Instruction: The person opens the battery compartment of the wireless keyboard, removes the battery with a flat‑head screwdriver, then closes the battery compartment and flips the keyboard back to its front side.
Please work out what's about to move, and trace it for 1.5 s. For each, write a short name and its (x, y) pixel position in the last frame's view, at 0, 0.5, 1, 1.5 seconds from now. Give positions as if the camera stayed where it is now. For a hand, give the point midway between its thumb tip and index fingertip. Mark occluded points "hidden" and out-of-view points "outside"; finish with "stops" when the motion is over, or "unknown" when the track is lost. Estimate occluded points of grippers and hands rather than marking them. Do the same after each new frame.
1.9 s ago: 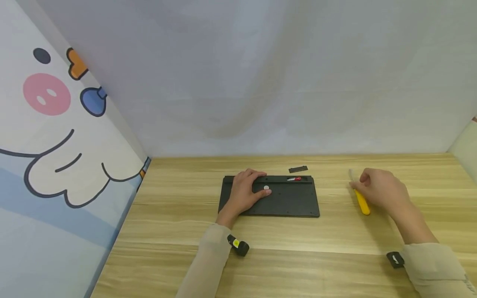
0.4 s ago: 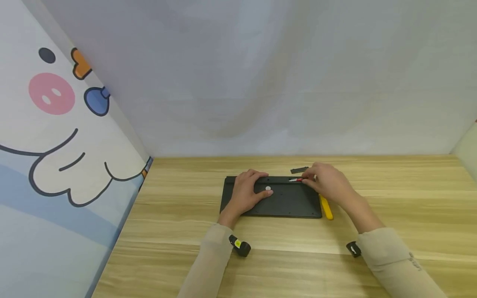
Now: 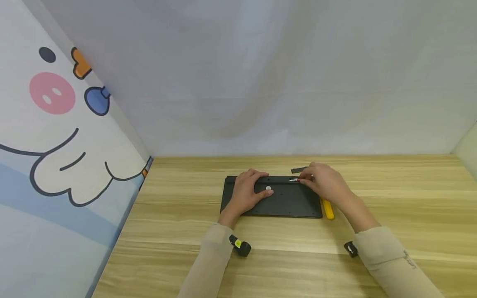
red and silver battery: (297, 180) (297, 178) (302, 174) (313, 169)
right hand: (294, 179) (295, 178) (301, 174) (309, 169)

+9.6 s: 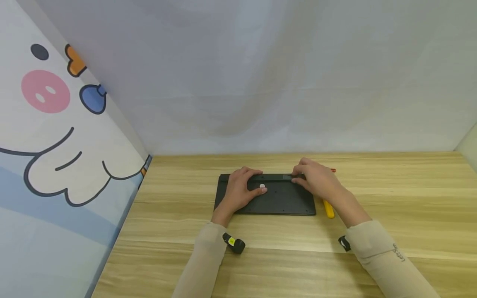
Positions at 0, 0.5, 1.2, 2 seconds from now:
right hand: (287, 178) (288, 178) (295, 171) (313, 173)

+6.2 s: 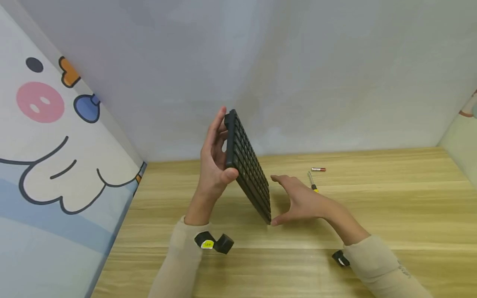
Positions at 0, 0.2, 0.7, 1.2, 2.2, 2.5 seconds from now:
left hand: (226, 136) (226, 136) (221, 137) (215, 145) (208, 167) (208, 171)
right hand: (267, 195) (264, 198) (265, 196) (280, 190) (292, 179) (292, 177)

